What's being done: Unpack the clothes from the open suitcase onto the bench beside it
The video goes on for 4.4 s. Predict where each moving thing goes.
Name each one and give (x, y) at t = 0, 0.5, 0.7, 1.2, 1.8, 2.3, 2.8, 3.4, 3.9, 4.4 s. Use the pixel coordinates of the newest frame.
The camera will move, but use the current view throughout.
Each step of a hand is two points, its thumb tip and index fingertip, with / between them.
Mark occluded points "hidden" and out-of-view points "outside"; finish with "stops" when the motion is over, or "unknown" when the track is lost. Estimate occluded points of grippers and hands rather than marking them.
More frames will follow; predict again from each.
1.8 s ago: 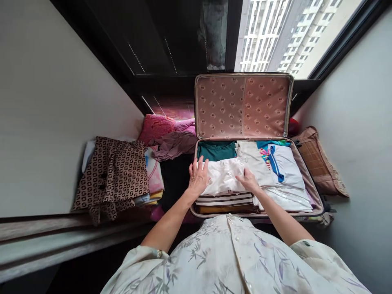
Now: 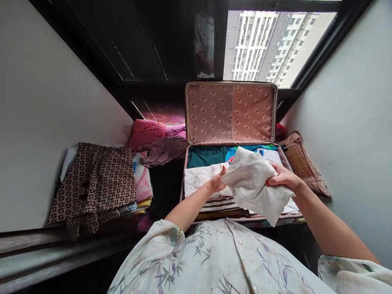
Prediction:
off-white folded garment: (254, 184) (212, 179) (210, 181) (213, 177) (215, 177) (217, 178) (215, 182) (243, 178) stops
white shirt with blue trim: (272, 158) (272, 158) (272, 158) (273, 163) (274, 163) (277, 161) (270, 142) (210, 181) (217, 181) (214, 182)
white folded garment: (290, 207) (290, 207) (290, 207) (290, 207) (290, 207) (290, 207) (290, 207) (290, 207) (270, 194) (278, 196)
left hand: (226, 164)/(239, 173) (194, 183)/(195, 178) (189, 190)/(188, 187) (209, 191)/(209, 177) unknown
right hand: (267, 183)/(256, 171) (229, 176)/(220, 166) (227, 174)/(222, 164) (264, 169)/(275, 163) (268, 168)/(272, 163) (272, 167)/(277, 162) (269, 159)/(267, 153) (225, 188)/(223, 176) (276, 189)/(279, 180) (282, 193)/(274, 184)

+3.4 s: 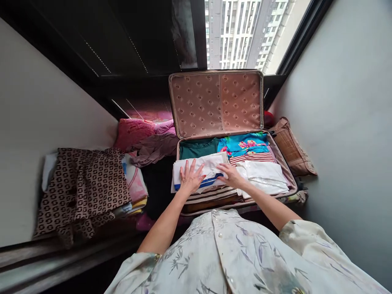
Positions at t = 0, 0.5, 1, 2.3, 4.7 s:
white shirt with blue trim: (200, 171) (212, 169) (208, 171) hidden hidden
white folded garment: (263, 177) (260, 179) (264, 178) (206, 176) (146, 207)
left hand: (204, 176)/(203, 166) (203, 178)/(203, 167) (203, 178)/(203, 167) (206, 160)/(204, 156) (144, 222)/(133, 199)
right hand: (219, 178)/(216, 166) (267, 173)/(270, 164) (272, 176)/(264, 168) (206, 187)/(206, 184) unknown

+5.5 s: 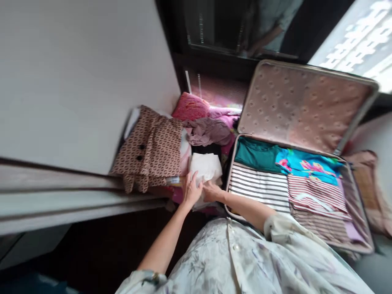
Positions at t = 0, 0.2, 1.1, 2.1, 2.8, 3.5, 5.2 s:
white folded garment: (205, 171) (207, 171) (218, 184) stops
dark green garment: (256, 155) (256, 155) (260, 152) (262, 161) (200, 179) (203, 173) (203, 173)
blue floral garment: (307, 165) (307, 165) (307, 165) (307, 165) (307, 165) (307, 165) (315, 158)
red and white striped shirt: (317, 194) (317, 194) (317, 194) (317, 194) (317, 194) (314, 194) (300, 166)
left hand: (201, 181)/(199, 172) (215, 178)/(215, 171) (259, 151)/(253, 153) (249, 162)/(244, 162) unknown
right hand: (204, 200)/(200, 187) (215, 205)/(212, 196) (309, 221)/(300, 215) (284, 171)/(274, 164) (217, 168)/(208, 165) (318, 195)/(314, 186) (318, 166)/(324, 162)

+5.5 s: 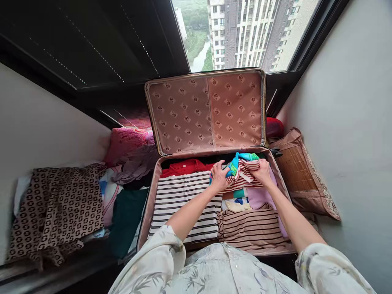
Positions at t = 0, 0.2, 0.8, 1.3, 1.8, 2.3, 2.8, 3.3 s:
blue floral garment: (239, 163) (239, 169) (211, 194) (114, 218) (128, 233) (125, 232) stops
red and white striped shirt: (241, 177) (243, 181) (213, 211) (131, 237) (124, 220) (118, 218) stops
lilac garment: (262, 196) (262, 196) (262, 196) (262, 196) (262, 196) (262, 196) (264, 188) (264, 180)
left hand: (232, 178)/(229, 170) (228, 186)/(232, 176) (194, 218)/(189, 209) (107, 258)/(105, 249) (109, 241)/(108, 243) (104, 243)/(93, 243) (169, 237)/(172, 231) (224, 236)/(228, 234)

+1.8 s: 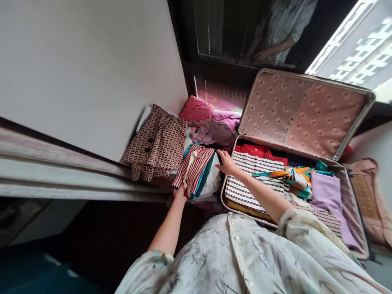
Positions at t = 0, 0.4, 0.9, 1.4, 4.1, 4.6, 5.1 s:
lilac garment: (330, 198) (330, 198) (323, 191) (322, 185) outside (314, 218) (317, 215)
brown striped garment: (325, 220) (325, 220) (325, 220) (320, 222) (308, 193) (271, 179) (327, 218)
left hand: (186, 179)/(182, 180) (186, 178)/(178, 174) (251, 194)/(248, 191) (289, 213)/(292, 214) (295, 179)/(293, 182) (246, 168)/(241, 168) (319, 233)/(319, 232)
right hand: (217, 165)/(215, 150) (299, 194)/(302, 188) (313, 195)/(325, 192) (323, 194)/(324, 191) outside (313, 214)/(310, 205) (345, 222)/(337, 215)

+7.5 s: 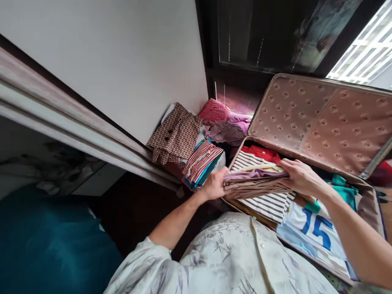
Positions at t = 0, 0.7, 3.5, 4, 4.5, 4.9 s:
lilac garment: (254, 175) (201, 157) (203, 168) (203, 168) hidden hidden
brown striped garment: (256, 189) (212, 172) (213, 168) stops
pale yellow garment: (254, 168) (195, 157) (206, 162) hidden hidden hidden
black and white striped shirt: (263, 200) (263, 200) (209, 117) (197, 152) (184, 146) (184, 146)
teal and orange patterned garment: (340, 194) (340, 194) (335, 222) (304, 169) (192, 161) (193, 162)
right hand: (279, 179)/(277, 173) (214, 158)/(208, 151) (363, 227)/(360, 224) (322, 164)/(318, 160) (198, 180)/(196, 164) (247, 172)/(249, 164)

